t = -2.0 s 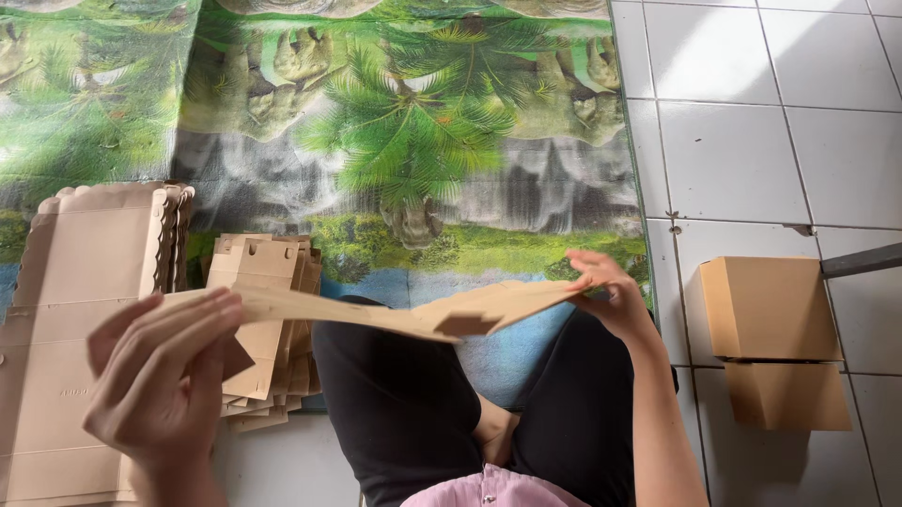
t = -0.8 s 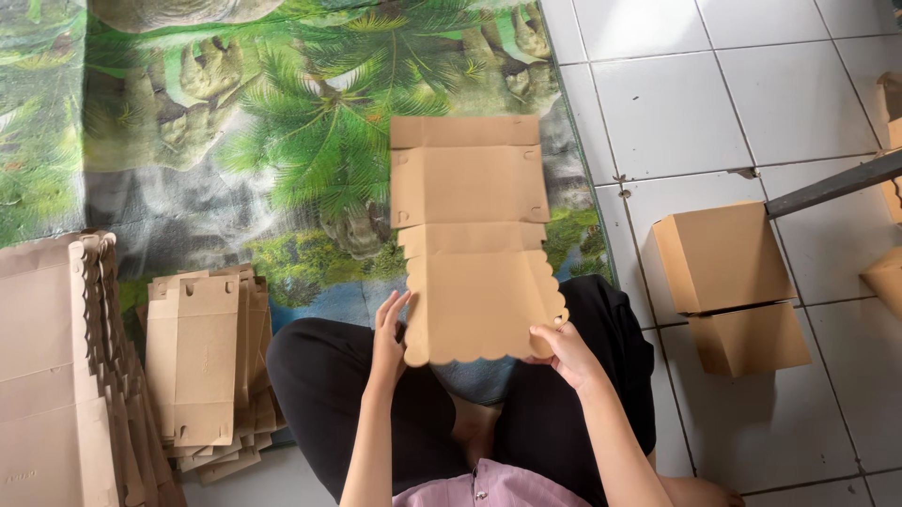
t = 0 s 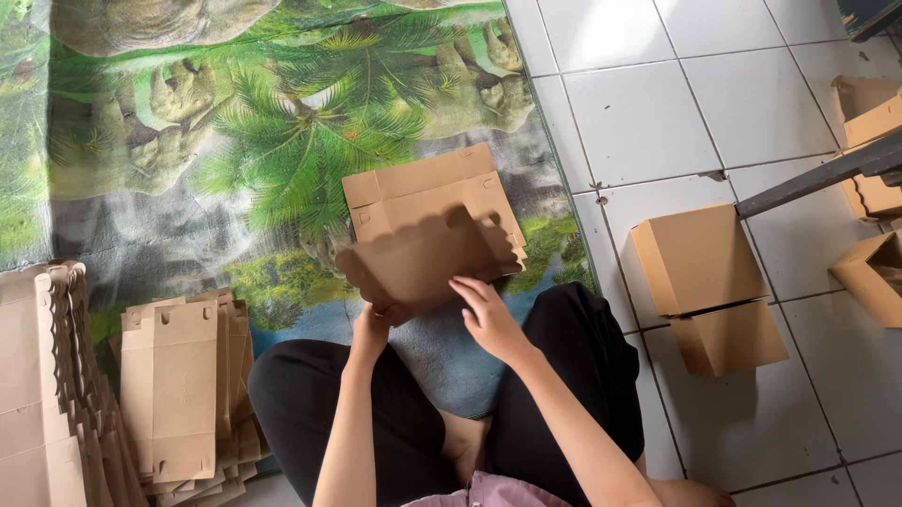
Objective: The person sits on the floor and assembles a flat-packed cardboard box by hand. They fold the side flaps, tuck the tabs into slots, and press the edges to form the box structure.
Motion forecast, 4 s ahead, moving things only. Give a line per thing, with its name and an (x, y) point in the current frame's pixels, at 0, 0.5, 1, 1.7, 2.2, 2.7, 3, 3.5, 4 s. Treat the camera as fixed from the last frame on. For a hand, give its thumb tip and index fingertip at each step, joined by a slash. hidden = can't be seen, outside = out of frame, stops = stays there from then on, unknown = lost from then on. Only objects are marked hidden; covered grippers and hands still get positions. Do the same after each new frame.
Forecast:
scalloped brown cardboard box blank: (431, 237) (430, 234) (427, 241) (427, 254) stops
left hand: (399, 305)/(388, 308) (402, 314)/(387, 306) (388, 323)/(374, 304) (431, 361)/(443, 328) (427, 366)/(442, 327) stops
right hand: (466, 311)/(448, 283) (479, 323)/(448, 280) (470, 334)/(440, 293) (467, 350)/(440, 315) (501, 320)/(505, 284) (502, 317)/(505, 282) (491, 278)/(491, 243) (482, 274)/(477, 239) (481, 277)/(473, 245)

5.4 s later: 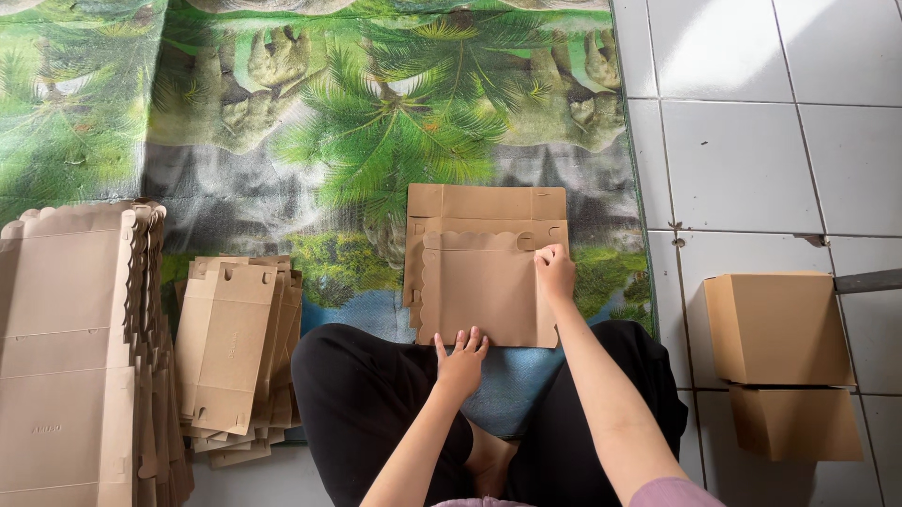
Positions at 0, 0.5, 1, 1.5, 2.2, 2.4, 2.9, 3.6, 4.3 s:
left hand: (465, 368)/(486, 340) (468, 367)/(486, 341) (482, 376)/(498, 336) (506, 379)/(529, 338) (518, 367)/(524, 348) (513, 371)/(523, 347) (513, 376)/(524, 349) (509, 372)/(523, 347) (503, 377)/(522, 351)
right hand: (539, 258)/(546, 252) (513, 274)/(524, 244) (493, 283)/(513, 253) (495, 284)/(512, 256) (540, 353)/(526, 327) (546, 367)/(525, 337) (542, 365)/(527, 330) (536, 305)/(525, 268) (525, 345)/(529, 314)

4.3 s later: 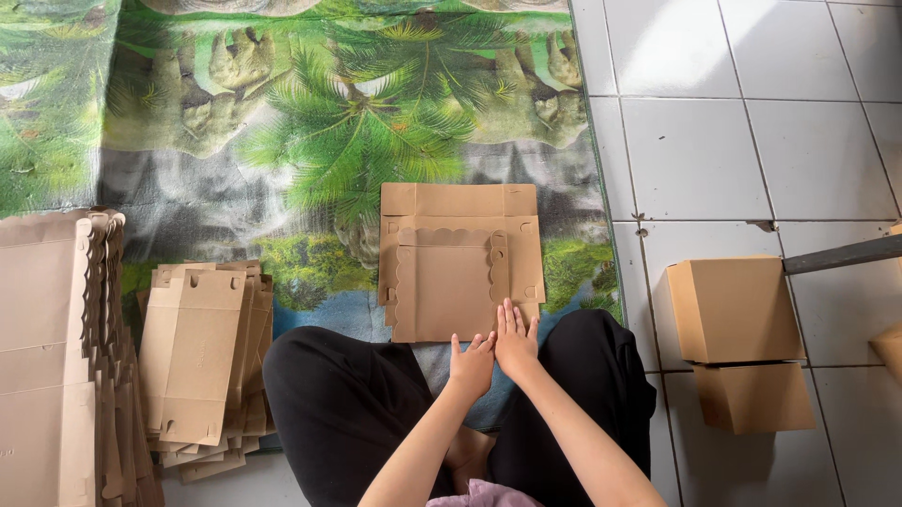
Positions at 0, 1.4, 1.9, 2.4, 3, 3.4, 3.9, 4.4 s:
left hand: (478, 370)/(496, 344) (471, 373)/(496, 345) (471, 370)/(494, 350) (470, 369)/(500, 343) (468, 369)/(501, 338) (467, 371)/(500, 339) (473, 380)/(492, 348) (405, 353)/(394, 319)
right hand: (499, 337)/(502, 307) (514, 347)/(500, 312) (493, 330)/(499, 304) (505, 295)/(499, 268) (505, 271)/(496, 236) (506, 294)/(496, 255) (492, 340)/(492, 305) (503, 359)/(494, 316)

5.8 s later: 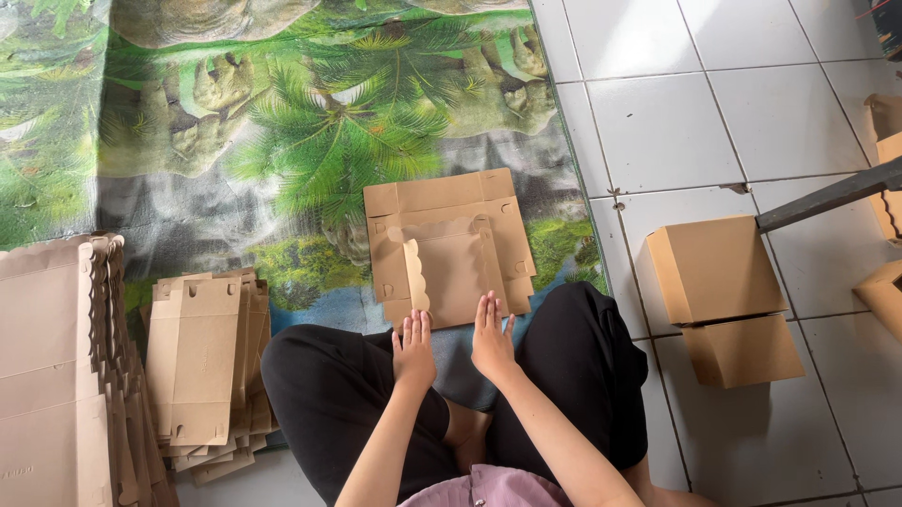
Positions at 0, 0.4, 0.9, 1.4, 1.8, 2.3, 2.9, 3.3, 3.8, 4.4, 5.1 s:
left hand: (417, 361)/(423, 314) (432, 357)/(438, 331) (440, 351)/(438, 331) (439, 354)/(442, 330) (438, 355)/(440, 330) (438, 348)/(438, 333) (438, 348)/(440, 331) (430, 364)/(439, 337) (438, 373)/(438, 341) (438, 370)/(435, 341) (428, 370)/(435, 342)
right hand: (489, 347)/(484, 299) (460, 353)/(424, 326) (452, 335)/(426, 307) (443, 302)/(417, 269) (438, 285)/(415, 260) (436, 277)/(414, 248) (439, 308)/(418, 277) (435, 330)/(422, 298) (440, 340)/(426, 312) (446, 355)/(431, 327) (447, 334)/(426, 306)

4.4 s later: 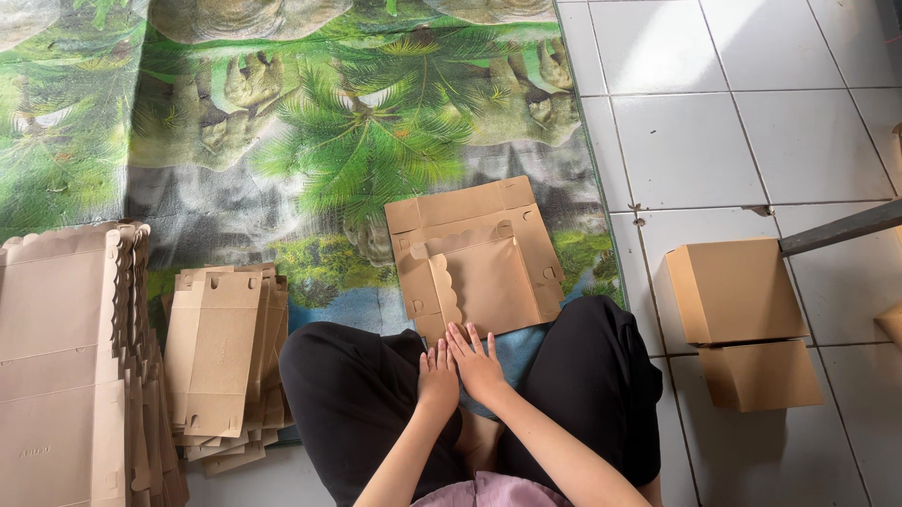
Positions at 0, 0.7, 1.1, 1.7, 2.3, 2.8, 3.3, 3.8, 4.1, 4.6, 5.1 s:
right hand: (462, 362)/(448, 333) (464, 340)/(443, 312) (459, 324)/(438, 296) (453, 306)/(436, 279) (448, 294)/(432, 267) (452, 294)/(431, 264) (459, 324)/(440, 294) (464, 348)/(446, 322) (468, 356)/(446, 329) (463, 367)/(451, 337) (468, 376)/(455, 345)

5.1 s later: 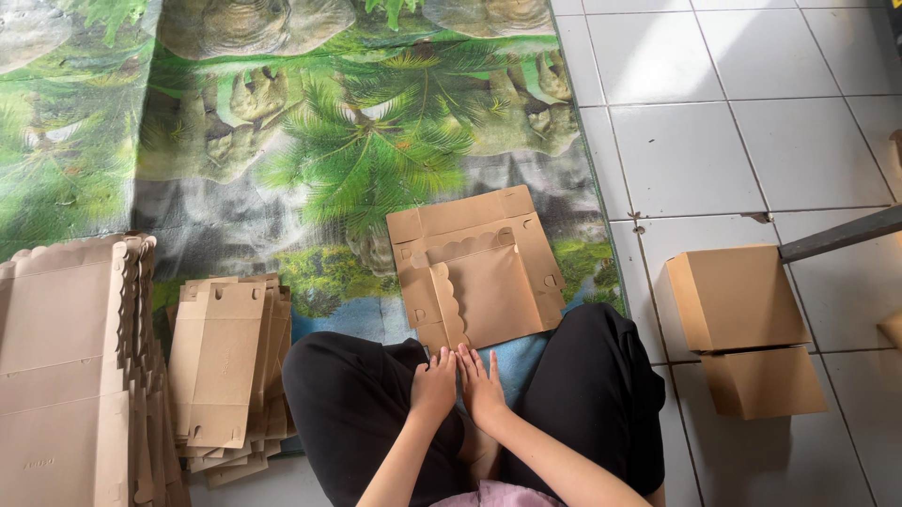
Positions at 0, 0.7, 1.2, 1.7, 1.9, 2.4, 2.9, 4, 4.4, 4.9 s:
scalloped brown cardboard box blank: (475, 269) (475, 272) (472, 270) (443, 266) (439, 267) (438, 271) (452, 274) (461, 271) (465, 270) (470, 276)
left hand: (450, 375)/(452, 352) (419, 322)/(414, 316) (416, 322)/(416, 320) (419, 337)/(421, 339) (419, 340)/(421, 341) (428, 347)/(427, 348) (478, 366)/(474, 373) (432, 353)/(413, 327) (435, 352)/(428, 329) (441, 360)/(446, 347)
right hand: (470, 387)/(457, 355) (487, 386)/(460, 345) (494, 384)/(460, 340) (491, 375)/(457, 342) (476, 363)/(455, 342) (452, 349)/(461, 327) (506, 324)/(494, 317) (498, 335)/(479, 307) (505, 327)/(487, 304) (502, 335)/(488, 309)

